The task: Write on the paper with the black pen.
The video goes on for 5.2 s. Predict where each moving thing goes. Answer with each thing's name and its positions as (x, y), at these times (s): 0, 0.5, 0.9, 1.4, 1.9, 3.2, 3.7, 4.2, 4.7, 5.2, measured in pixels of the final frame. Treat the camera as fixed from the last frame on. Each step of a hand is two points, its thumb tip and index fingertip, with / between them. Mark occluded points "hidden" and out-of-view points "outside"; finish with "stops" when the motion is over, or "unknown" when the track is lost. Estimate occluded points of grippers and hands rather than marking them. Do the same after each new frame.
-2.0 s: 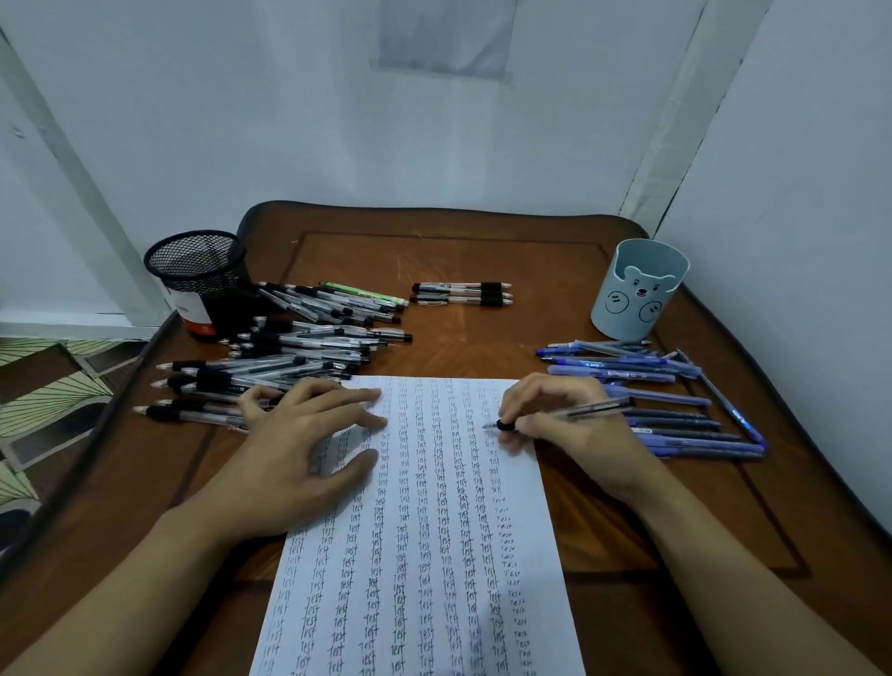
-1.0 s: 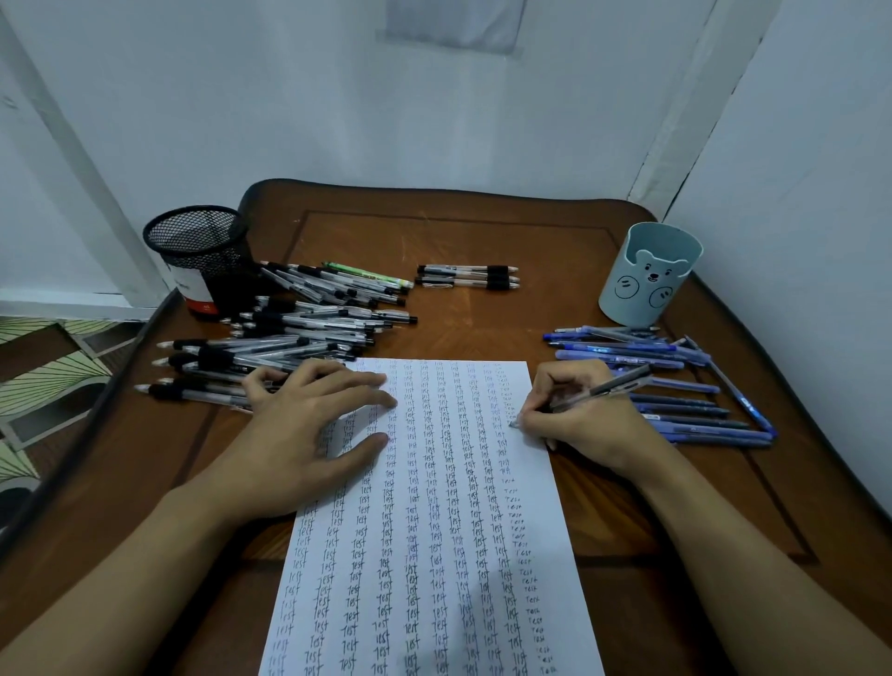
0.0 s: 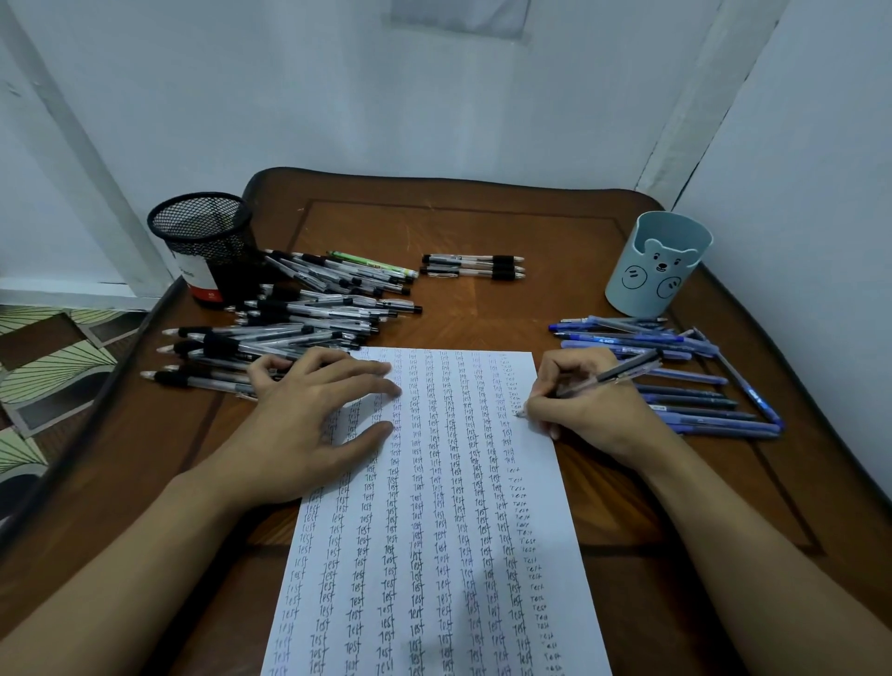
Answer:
black retractable pen: (590, 382) (591, 382) (592, 381) (594, 381) (622, 357) (455, 258) (454, 243) (459, 243) hidden hidden
small bunch of black pens: (472, 266) (472, 266) (472, 266) (472, 266) (472, 266) (454, 260) (454, 247) (459, 246) (452, 248) (503, 259)
right hand: (528, 404)/(549, 405) (526, 408)/(548, 409) (529, 408)/(551, 406) (527, 406)/(555, 404) (555, 339)/(570, 379) (476, 262)/(453, 237) (465, 252)/(450, 234) (470, 241)/(469, 242) (460, 254)/(444, 232) (529, 269)/(502, 236)

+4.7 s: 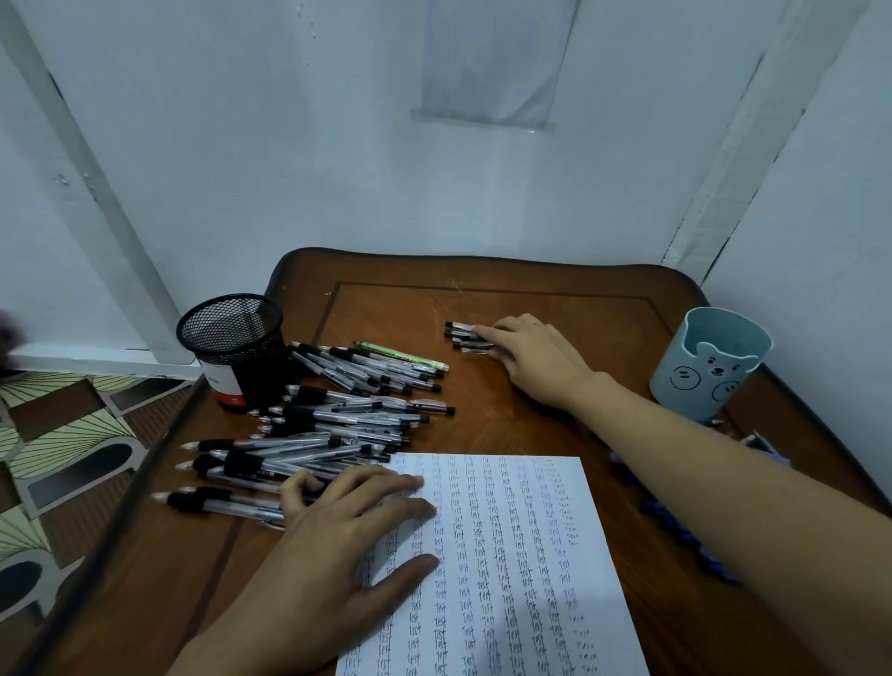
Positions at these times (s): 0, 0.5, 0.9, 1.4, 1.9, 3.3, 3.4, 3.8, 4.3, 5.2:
small bunch of black pens: (484, 339) (537, 348) (549, 348) (566, 349) stops
green pen: (403, 355) (403, 355) (403, 355) (403, 355) (414, 356) (585, 522) (603, 530) (669, 526) (657, 509) (652, 506)
right hand: (492, 344)/(474, 320) (564, 358)/(535, 323) (567, 364)/(541, 316) (444, 359)/(433, 352) (456, 363)/(442, 353) (572, 489)/(602, 497) (579, 496)/(614, 501) (588, 537)/(613, 532) (581, 526)/(579, 528) (578, 523)/(603, 530)

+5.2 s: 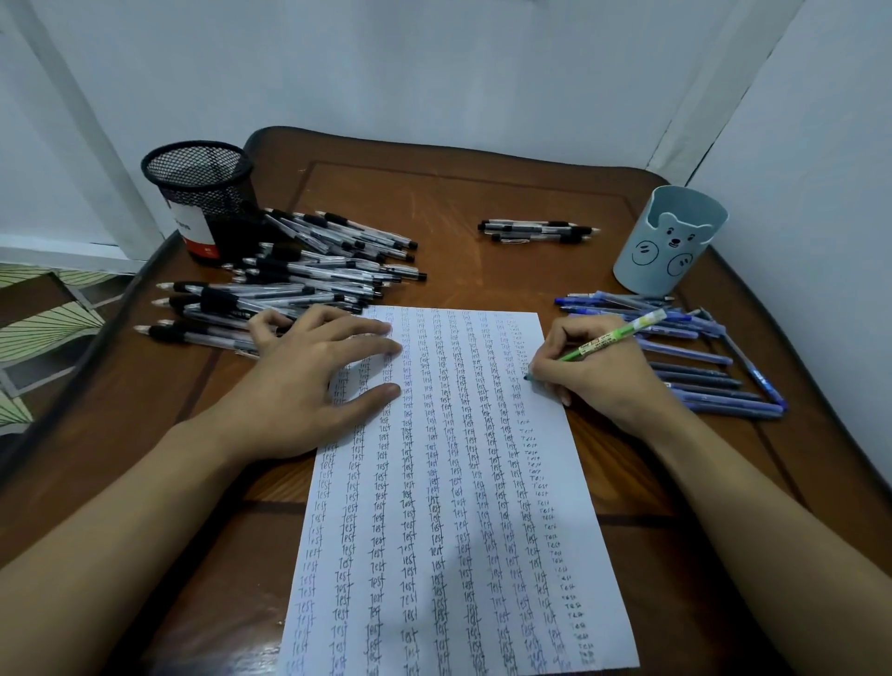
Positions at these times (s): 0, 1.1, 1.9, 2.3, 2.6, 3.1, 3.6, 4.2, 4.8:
green pen: (596, 344) (599, 344) (469, 389) outside outside outside outside hidden hidden
left hand: (398, 386)/(403, 345) (400, 389)/(405, 359) (225, 429)/(241, 419) outside outside outside outside (241, 343)/(249, 357) (372, 388)/(386, 367)
right hand: (532, 367)/(553, 370) (529, 368)/(557, 374) (457, 328)/(454, 370) (54, 407)/(90, 380) outside outside outside (326, 304)/(333, 316) (420, 276)/(415, 265)

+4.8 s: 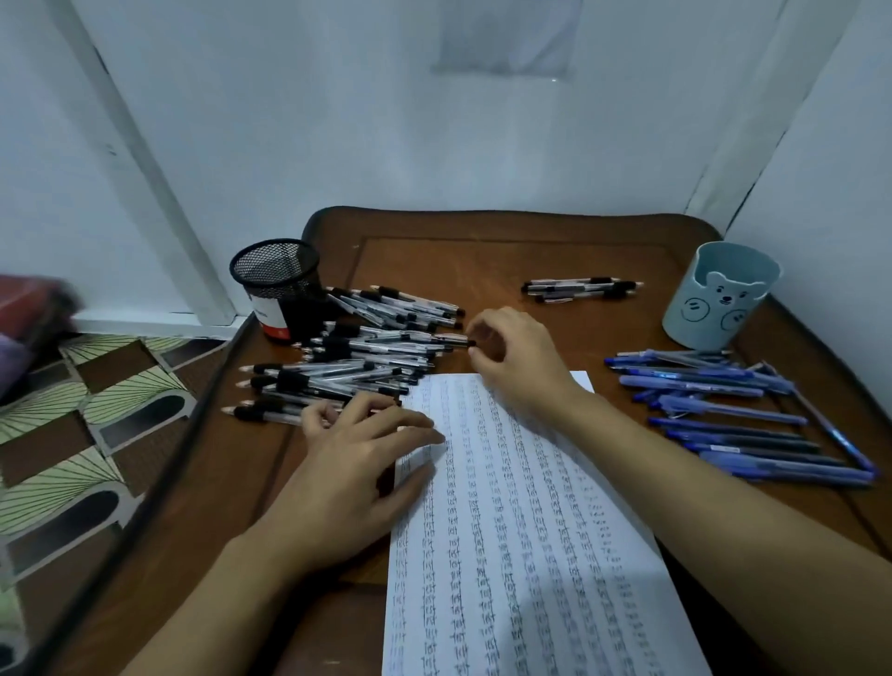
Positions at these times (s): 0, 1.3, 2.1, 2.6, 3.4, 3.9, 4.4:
black retractable pen: (415, 337) (663, 441) (677, 427) stops
right hand: (470, 346)/(464, 336) (689, 354)/(667, 411) (609, 425)/(627, 429) (600, 445)/(612, 439) (597, 447)/(613, 445) stops

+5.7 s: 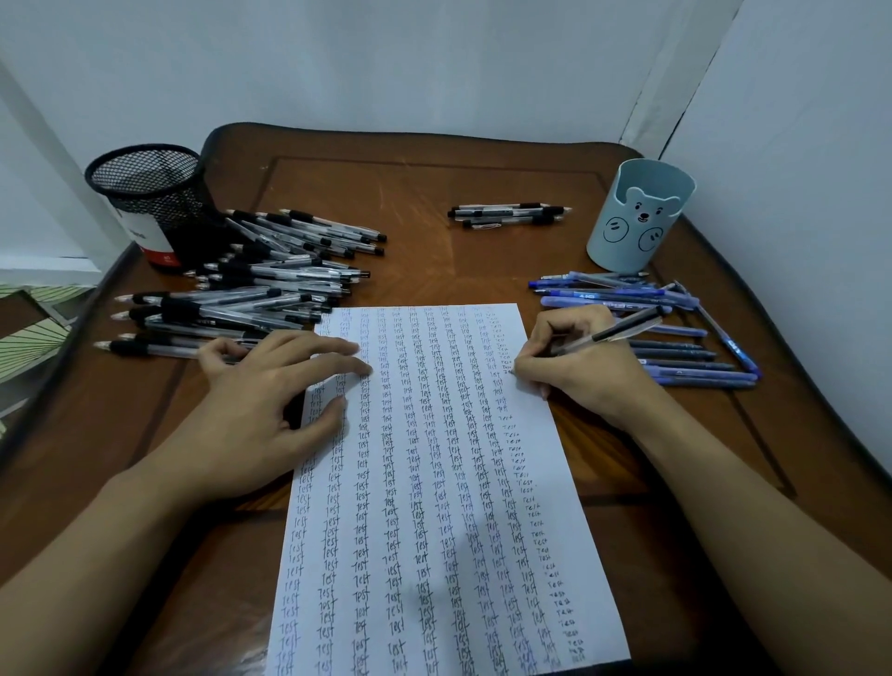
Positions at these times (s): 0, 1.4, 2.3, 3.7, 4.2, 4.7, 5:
black retractable pen: (588, 339) (590, 341) (617, 317) (479, 219) (496, 224) stops
black retractable pen: (308, 272) (308, 272) (308, 272) (308, 272) (294, 270) (403, 204) (547, 279)
left hand: (344, 399)/(370, 371) (345, 400)/(370, 372) (342, 393)/(369, 367) (339, 386)/(354, 371) stops
right hand: (516, 370)/(532, 366) (519, 366)/(539, 364) (552, 292)/(560, 344) (473, 225)/(459, 213) (359, 276)/(350, 261) (450, 191)/(439, 190) (594, 218)/(558, 225)

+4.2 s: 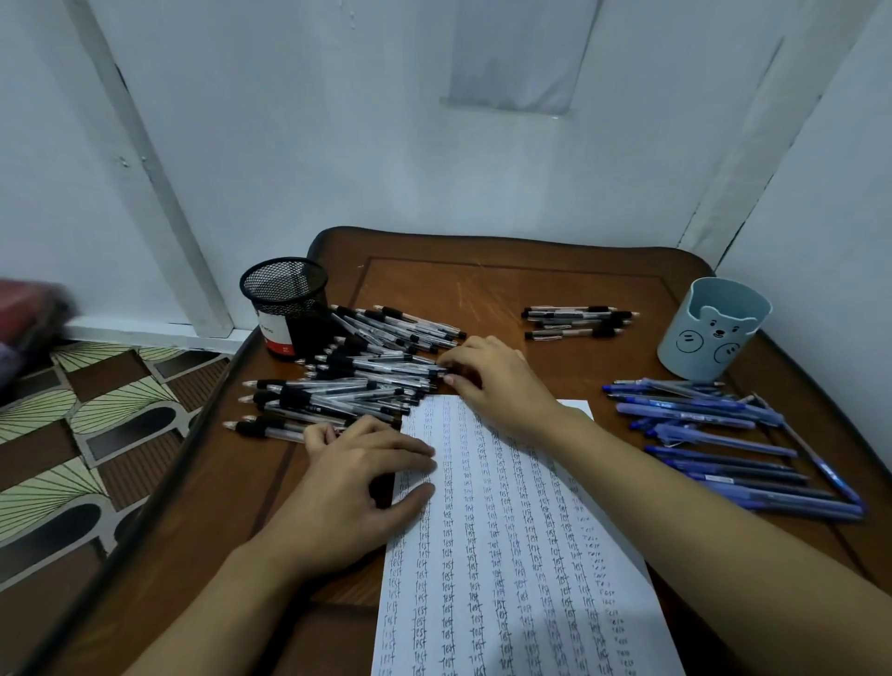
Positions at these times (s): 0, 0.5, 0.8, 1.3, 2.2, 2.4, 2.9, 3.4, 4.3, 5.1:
black retractable pen: (389, 365) (499, 322) (636, 400) (686, 462) (672, 447) (671, 464) (666, 457) (668, 457) (674, 455) (675, 453)
right hand: (445, 373)/(436, 358) (541, 312)/(529, 309) (678, 346)/(644, 349) (735, 401)/(709, 449) (602, 455)/(606, 456) (591, 475)/(600, 467) (587, 477)/(605, 477) (592, 476)/(609, 478) (596, 478)/(617, 479) (594, 469)/(621, 476)

